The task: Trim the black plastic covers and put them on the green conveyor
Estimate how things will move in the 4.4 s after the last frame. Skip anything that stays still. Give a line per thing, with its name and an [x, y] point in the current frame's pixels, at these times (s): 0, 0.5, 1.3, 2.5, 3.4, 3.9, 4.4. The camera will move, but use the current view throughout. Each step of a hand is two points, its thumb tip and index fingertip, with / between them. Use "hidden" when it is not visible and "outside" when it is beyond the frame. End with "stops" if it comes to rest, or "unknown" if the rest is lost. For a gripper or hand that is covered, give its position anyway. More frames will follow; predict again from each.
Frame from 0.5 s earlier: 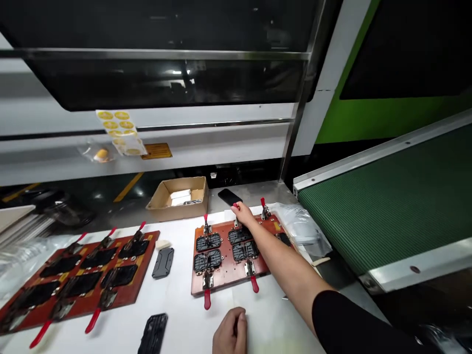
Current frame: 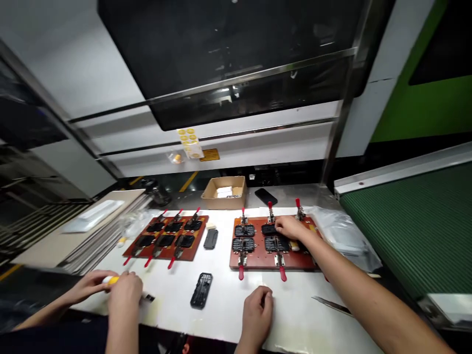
black plastic cover: [271, 230] [282, 329] [275, 341] [252, 343] [252, 268] [271, 298] [293, 332]
cream-handled side cutters: [358, 282] [358, 282] outside [302, 349] [362, 294] stops
slim trimming knife: [332, 305] [332, 305] [332, 305] [332, 305] [336, 314] hidden hidden
left hand: [269, 293]/[272, 300] [294, 321]/[272, 291] [279, 352]/[264, 304] [252, 330]/[253, 297] [267, 268]/[249, 248] unknown
right hand: [273, 228]/[277, 228] [323, 324]/[310, 313] outside/[313, 340] outside/[296, 332] [346, 315]/[331, 307] unknown

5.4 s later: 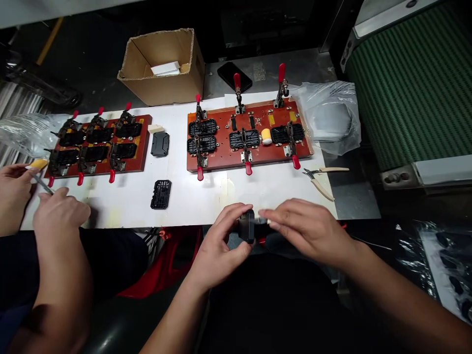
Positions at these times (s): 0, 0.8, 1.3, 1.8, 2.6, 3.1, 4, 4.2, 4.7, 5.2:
black plastic cover: [248, 226] [252, 214] [254, 218] [255, 220] [235, 207] [236, 206] [243, 203] [241, 203] [248, 205] [246, 204]
slim trimming knife: [264, 222] [282, 221] [273, 222] [266, 232] [298, 191] [305, 192] stops
small yellow sponge: [266, 136] [266, 136] [266, 136] [266, 136] [266, 136] [264, 141] [253, 206] [247, 198] [252, 195] [256, 204]
left hand: [249, 243]/[254, 210] [244, 214]/[236, 196] [257, 233]/[257, 201] [258, 236]/[260, 204] [247, 211]/[229, 190] [243, 220]/[234, 190] [250, 216]/[243, 190] stops
right hand: [276, 224]/[260, 213] [265, 228]/[267, 222] [284, 228]/[268, 214] [280, 238]/[265, 225] [286, 182]/[281, 175] [260, 154]/[258, 140] [256, 210]/[246, 205] [251, 205]/[246, 196] [247, 194]/[249, 189] [252, 203]/[249, 197]

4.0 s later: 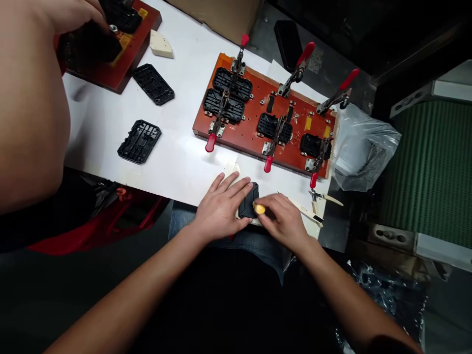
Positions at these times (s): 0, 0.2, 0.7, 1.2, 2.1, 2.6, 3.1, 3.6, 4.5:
black plastic cover: [249, 200] [246, 199] [253, 204] [251, 202] [251, 212] [256, 205] [227, 225] [197, 245] [209, 242]
small yellow sponge: [260, 208] [255, 197] [262, 196] [262, 207] [262, 208] [307, 128] [311, 134] stops
orange air blow gun: [301, 246] [301, 246] [301, 246] [301, 246] [301, 246] [301, 246] [301, 246] [301, 278] [285, 272]
left hand: [251, 217]/[256, 186] [251, 217]/[257, 185] [252, 216]/[257, 184] [252, 218]/[257, 186] [251, 228]/[259, 194] [249, 218]/[263, 190] unknown
right hand: [263, 215]/[256, 206] [259, 206]/[258, 195] [259, 192]/[264, 188] [261, 205]/[260, 197] [264, 223]/[260, 215] [309, 134]/[314, 122] [301, 262]/[297, 257] [307, 275]/[305, 266] [285, 273]/[280, 260]

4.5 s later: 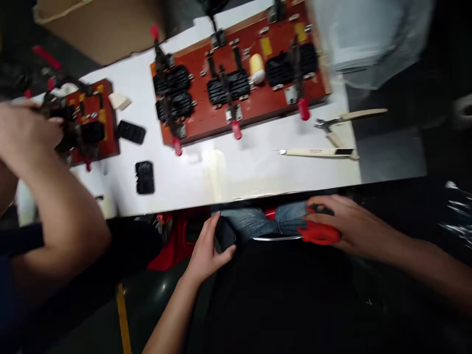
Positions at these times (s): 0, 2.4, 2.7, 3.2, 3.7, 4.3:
black plastic cover: [225, 233] hidden [254, 156] [260, 168] [239, 176] [248, 191]
orange air blow gun: [319, 233] hidden [463, 206] stops
small clear plastic bag: hidden [357, 2] [254, 160] [273, 181] [264, 180] [290, 156]
right hand: [316, 235]/[305, 223] [348, 7]/[336, 34] [257, 162]/[252, 164] [282, 172]/[279, 156] [274, 178]/[274, 166] [310, 152]/[304, 149]

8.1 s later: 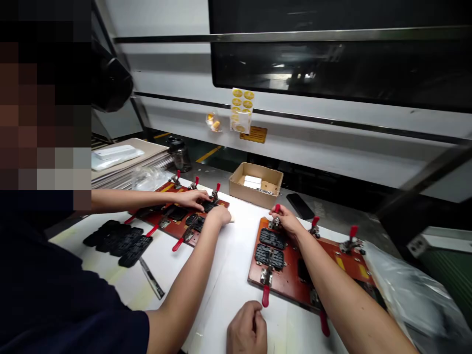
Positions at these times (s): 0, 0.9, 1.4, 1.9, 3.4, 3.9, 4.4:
black plastic cover: [273, 238] [277, 238] hidden hidden outside outside outside
right hand: [274, 212]/[273, 211] [288, 250]/[291, 249] outside outside outside outside outside

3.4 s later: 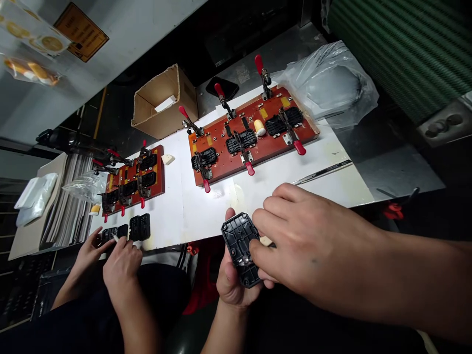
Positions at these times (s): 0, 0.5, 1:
black plastic cover: [243, 250] [248, 236] [200, 215]
cream-handled side cutters: [264, 244] [328, 149] [331, 146]
slim trimming knife: [323, 172] [323, 172] [312, 188]
left hand: [230, 261]/[229, 215] [248, 236]/[241, 210] [209, 217]/[168, 192]
right hand: [259, 259]/[272, 258] [319, 156]/[314, 150] [316, 188]/[314, 189]

